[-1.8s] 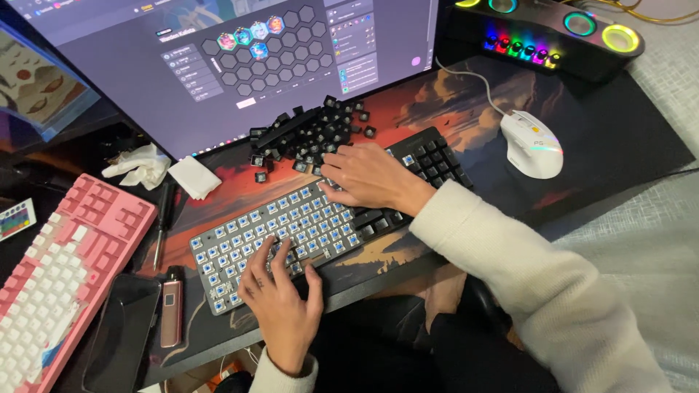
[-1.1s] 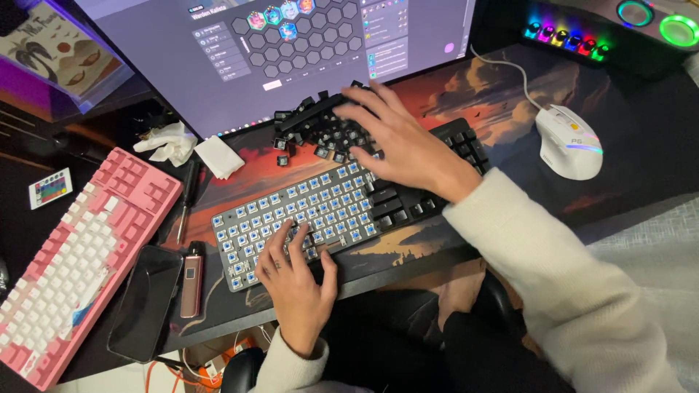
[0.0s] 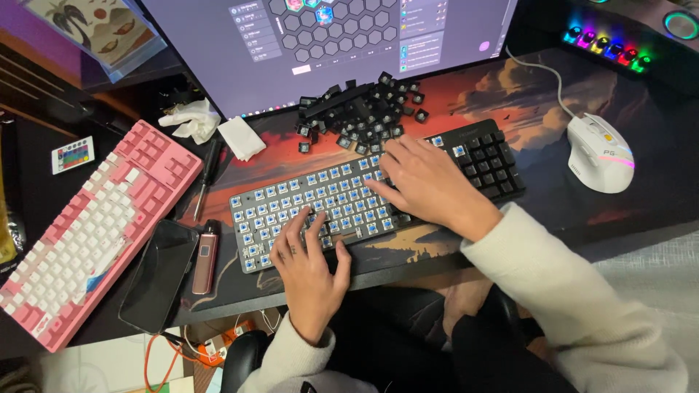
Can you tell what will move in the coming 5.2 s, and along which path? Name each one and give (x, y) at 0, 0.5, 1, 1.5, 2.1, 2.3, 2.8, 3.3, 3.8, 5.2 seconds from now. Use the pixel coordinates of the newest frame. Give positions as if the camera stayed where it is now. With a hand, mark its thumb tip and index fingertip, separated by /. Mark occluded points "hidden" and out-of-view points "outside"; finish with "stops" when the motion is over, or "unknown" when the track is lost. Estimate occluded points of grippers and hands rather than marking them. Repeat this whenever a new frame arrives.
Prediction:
right hand: (367, 185)/(390, 170) (363, 171)/(388, 164) (380, 140)/(390, 74) (386, 165)/(401, 159) (388, 162)/(409, 167) (388, 167)/(406, 166) (569, 144)/(591, 120) (585, 164)/(591, 135) (585, 168)/(591, 141) (583, 171)/(588, 143)

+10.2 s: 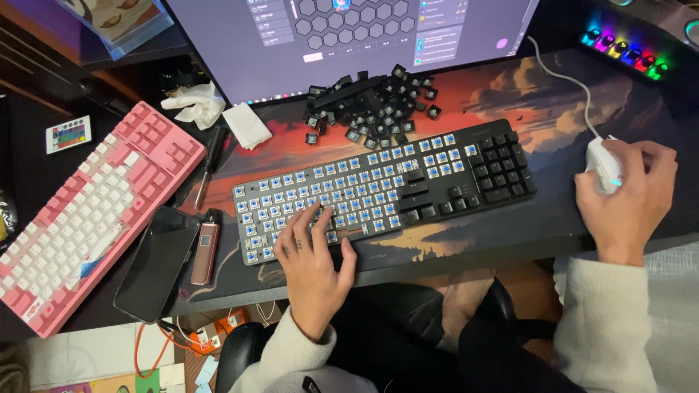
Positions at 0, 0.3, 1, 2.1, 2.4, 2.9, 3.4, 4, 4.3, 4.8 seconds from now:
white wired gaming mouse: (606, 168) (607, 168) (607, 166) (592, 159) (591, 159) (592, 158) (591, 159) (601, 157) stops
right hand: (597, 174)/(606, 146) (599, 173)/(608, 147) (599, 174)/(608, 146) (585, 164)/(591, 133) (583, 164)/(590, 133) (580, 165)/(593, 130) (581, 164)/(593, 129) (593, 161)/(602, 132) stops

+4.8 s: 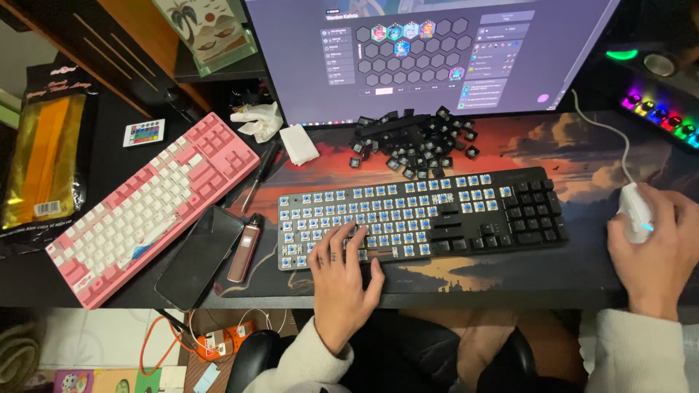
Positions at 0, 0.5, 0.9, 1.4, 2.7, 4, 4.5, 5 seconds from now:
white wired gaming mouse: (637, 215) (643, 215) (645, 215) (652, 227) stops
right hand: (628, 218)/(642, 187) (631, 218)/(647, 189) (634, 218)/(651, 188) (501, 230)/(502, 215) (443, 248)/(454, 250) (465, 235)/(457, 241) (451, 234)/(447, 232) (453, 232)/(448, 227)

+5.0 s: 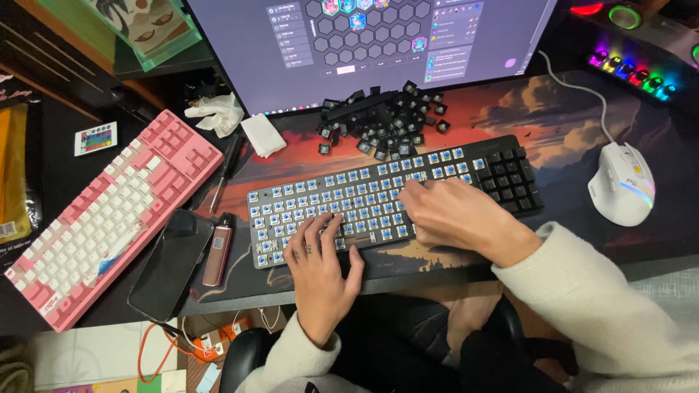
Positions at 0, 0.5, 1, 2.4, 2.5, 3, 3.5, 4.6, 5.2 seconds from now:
right hand: (429, 209)/(423, 205) (426, 227)/(410, 191) (424, 223)/(407, 189) (420, 213)/(421, 205) (420, 212)/(423, 203) (426, 200)/(423, 199) (424, 210)/(422, 197) (429, 211)/(403, 180) (434, 231)/(403, 184)

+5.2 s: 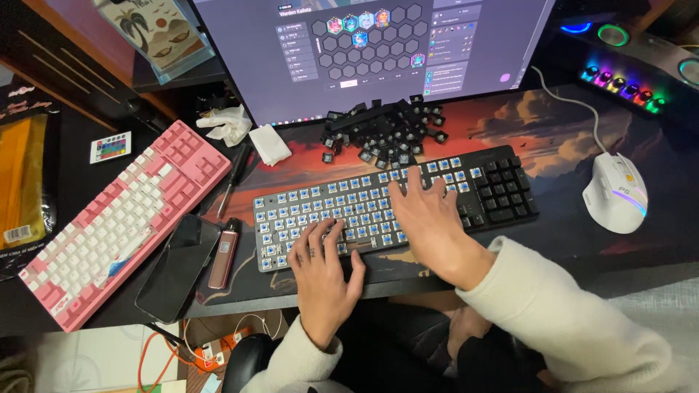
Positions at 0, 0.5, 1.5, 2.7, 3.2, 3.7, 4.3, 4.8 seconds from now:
right hand: (433, 237)/(402, 192) (440, 218)/(401, 193) (432, 246)/(436, 229) (435, 225)/(437, 222) (429, 196)/(425, 185) (424, 203)/(429, 193) (420, 176)/(417, 164) (563, 338)/(548, 339)

